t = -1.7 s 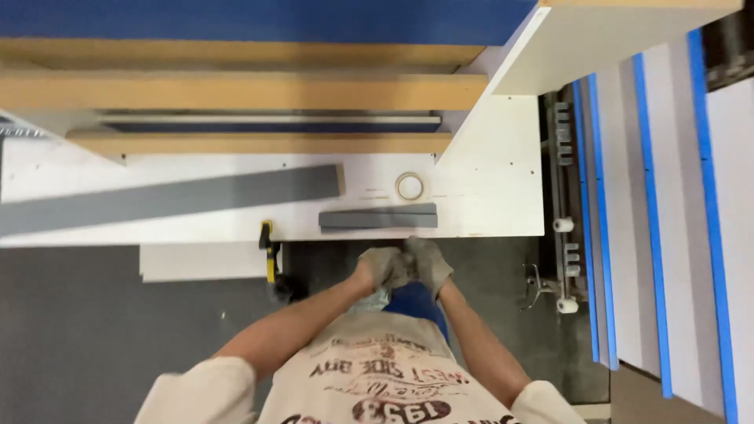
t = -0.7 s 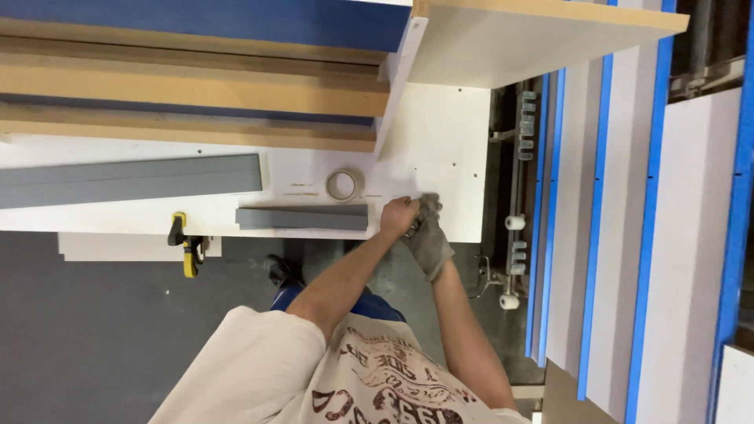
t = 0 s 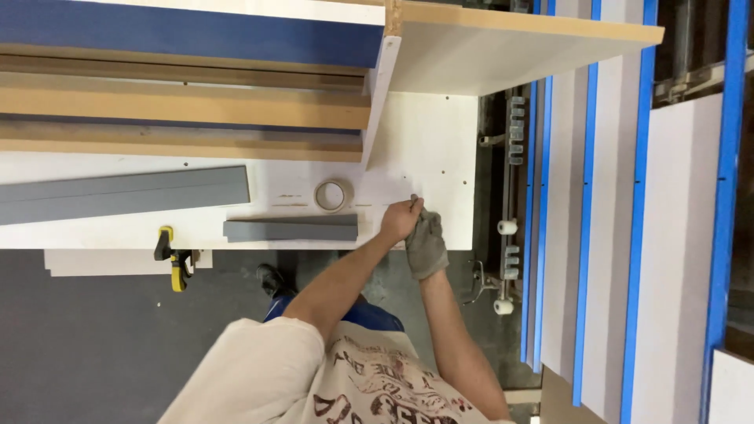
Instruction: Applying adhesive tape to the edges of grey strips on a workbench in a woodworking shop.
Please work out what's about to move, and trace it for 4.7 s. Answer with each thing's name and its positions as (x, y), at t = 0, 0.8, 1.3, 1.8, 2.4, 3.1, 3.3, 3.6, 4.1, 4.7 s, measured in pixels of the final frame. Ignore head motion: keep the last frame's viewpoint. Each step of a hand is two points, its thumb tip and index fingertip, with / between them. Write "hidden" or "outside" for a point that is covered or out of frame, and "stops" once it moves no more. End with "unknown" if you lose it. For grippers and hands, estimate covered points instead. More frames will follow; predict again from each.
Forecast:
roll of masking tape: (332, 194) (332, 194) (331, 191) (333, 188) (218, 373) outside outside outside outside outside
pair of grey work gloves: (424, 240) (413, 215) (410, 214) (416, 209) stops
left hand: (422, 200)/(419, 214) (413, 186)/(395, 194) (334, 197)/(330, 197) (322, 199)/(324, 201) (216, 411)/(213, 390) outside outside outside outside outside
right hand: (423, 232)/(431, 221) (417, 241)/(422, 232) (423, 240)/(423, 237) (373, 252)/(373, 251) (210, 359)/(198, 348) outside outside outside outside outside

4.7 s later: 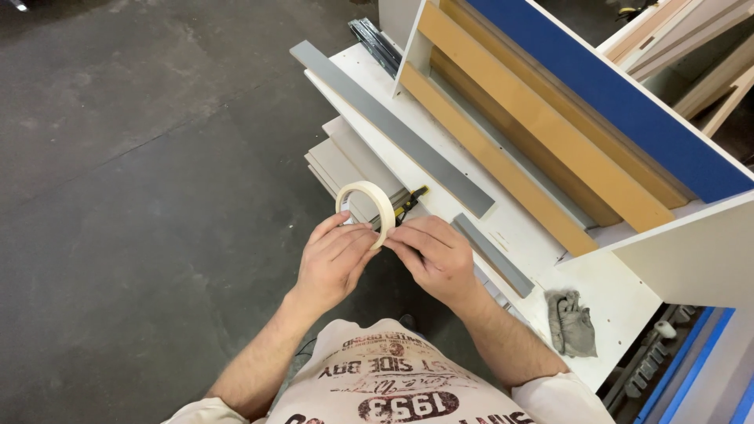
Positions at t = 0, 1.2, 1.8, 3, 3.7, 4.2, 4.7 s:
roll of masking tape: (366, 213) (358, 235) (365, 240) (446, 168) (456, 175) stops
piece of masking tape: hidden (386, 230) (396, 240) hidden hidden (468, 216) (467, 210)
left hand: (379, 245)/(377, 235) (365, 237)/(366, 227) (379, 236)/(380, 236) (441, 200)/(449, 184) (444, 210)/(460, 192) stops
right hand: (388, 235)/(390, 233) (407, 222)/(408, 223) (385, 237)/(387, 234) (471, 222)/(486, 189) (469, 214)/(483, 202) (470, 213)/(473, 209) (470, 206)/(472, 201)

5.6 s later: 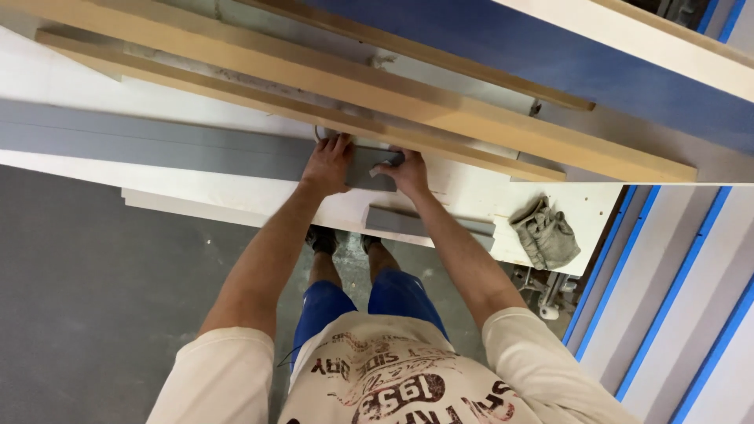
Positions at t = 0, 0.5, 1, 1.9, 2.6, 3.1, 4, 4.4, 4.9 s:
roll of masking tape: (330, 132) (329, 134) (328, 133) (311, 211) (191, 261) (195, 237) (195, 113) (228, 120) (232, 125)
piece of masking tape: hidden hidden hidden hidden (205, 257) (197, 250) (269, 173) (288, 168) (276, 160)
left hand: (350, 189)/(353, 145) (348, 190)/(352, 147) (347, 191)/(351, 147) (325, 229)/(319, 218) (201, 258)/(207, 250) (196, 239)/(205, 232) (210, 172)/(221, 123) (238, 178)/(251, 132) (246, 171)/(253, 135)
right hand: (373, 169)/(391, 149) (393, 158)/(392, 149) (377, 165)/(392, 150) (331, 225)/(328, 198) (212, 257)/(216, 237) (191, 251)/(191, 249) (274, 182)/(278, 171) (294, 172)/(296, 166) (282, 156)/(284, 147)

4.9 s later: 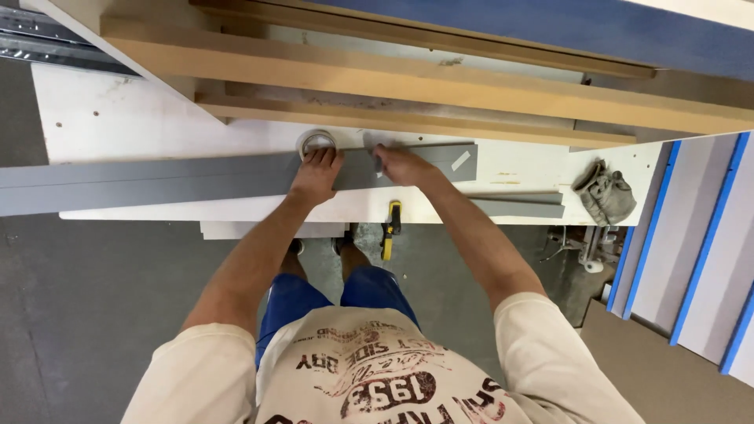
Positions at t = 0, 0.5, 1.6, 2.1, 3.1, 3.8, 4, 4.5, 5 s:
roll of masking tape: (317, 146) (318, 145) (314, 144) (322, 141) (299, 238) (265, 262) (234, 268) (151, 200) (200, 146)
piece of masking tape: hidden hidden hidden hidden (324, 220) (284, 247) (260, 255) (250, 243) (257, 189)
left hand: (331, 186)/(341, 152) (334, 184)/(343, 151) (330, 188)/(339, 152) (331, 169)/(338, 141) (305, 236)/(307, 229) (271, 265)/(269, 259) (238, 270)/(246, 259) (177, 218)/(182, 195) (224, 195)/(226, 149)
right hand: (380, 166)/(377, 157) (372, 174)/(370, 149) (369, 162)/(383, 144) (386, 154)/(394, 137) (316, 238)/(323, 212) (276, 265)/(265, 248) (247, 265)/(247, 262) (241, 248)/(235, 244) (253, 190)/(251, 187)

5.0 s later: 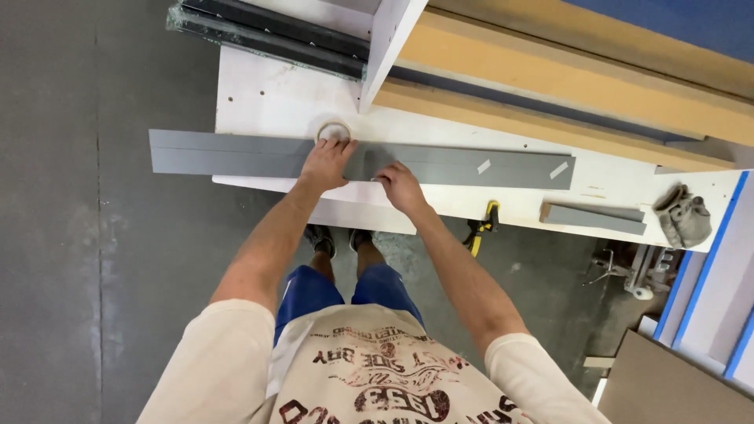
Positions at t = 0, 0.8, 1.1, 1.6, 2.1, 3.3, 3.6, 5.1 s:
roll of masking tape: (333, 135) (336, 141) (334, 140) (334, 141) (333, 140) (325, 228) (275, 223) (180, 178)
piece of masking tape: (377, 179) (361, 166) (364, 165) (363, 164) (363, 162) stops
piece of masking tape: hidden hidden hidden hidden hidden (341, 212) (305, 203) (217, 185)
left hand: (345, 182)/(356, 140) (347, 183)/(359, 144) (348, 182)/(358, 144) (347, 183)/(357, 145) (346, 184)/(356, 144) (335, 234)/(330, 212) (284, 225)/(284, 220) (194, 189)/(182, 168)
right hand: (379, 179)/(376, 176) (364, 163)/(363, 147) (365, 162)/(382, 147) (366, 161)/(379, 142) (368, 150)/(376, 142) (347, 207)/(350, 201) (296, 206)/(313, 159) (233, 189)/(237, 190)

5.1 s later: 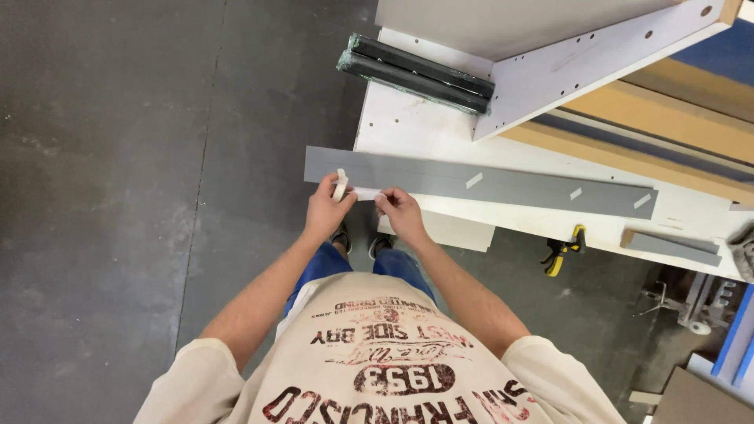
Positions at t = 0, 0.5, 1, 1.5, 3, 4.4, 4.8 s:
roll of masking tape: (341, 185) (369, 124) (371, 129) (371, 129) (371, 129) (384, 165) (377, 215)
piece of masking tape: (366, 193) (410, 210) (395, 176) (388, 179) (378, 157) (411, 175) (411, 175)
left hand: (352, 195)/(340, 177) (377, 146)/(401, 126) (365, 191)/(373, 174) (355, 190)/(370, 172) (352, 191)/(363, 159) (387, 183)/(382, 177) (383, 219)/(381, 210)
right hand: (378, 197)/(378, 198) (402, 218)/(403, 219) (391, 188)/(393, 181) (388, 189)/(390, 179) (372, 170)/(394, 154) (397, 186)/(424, 156) (389, 214)/(390, 210)

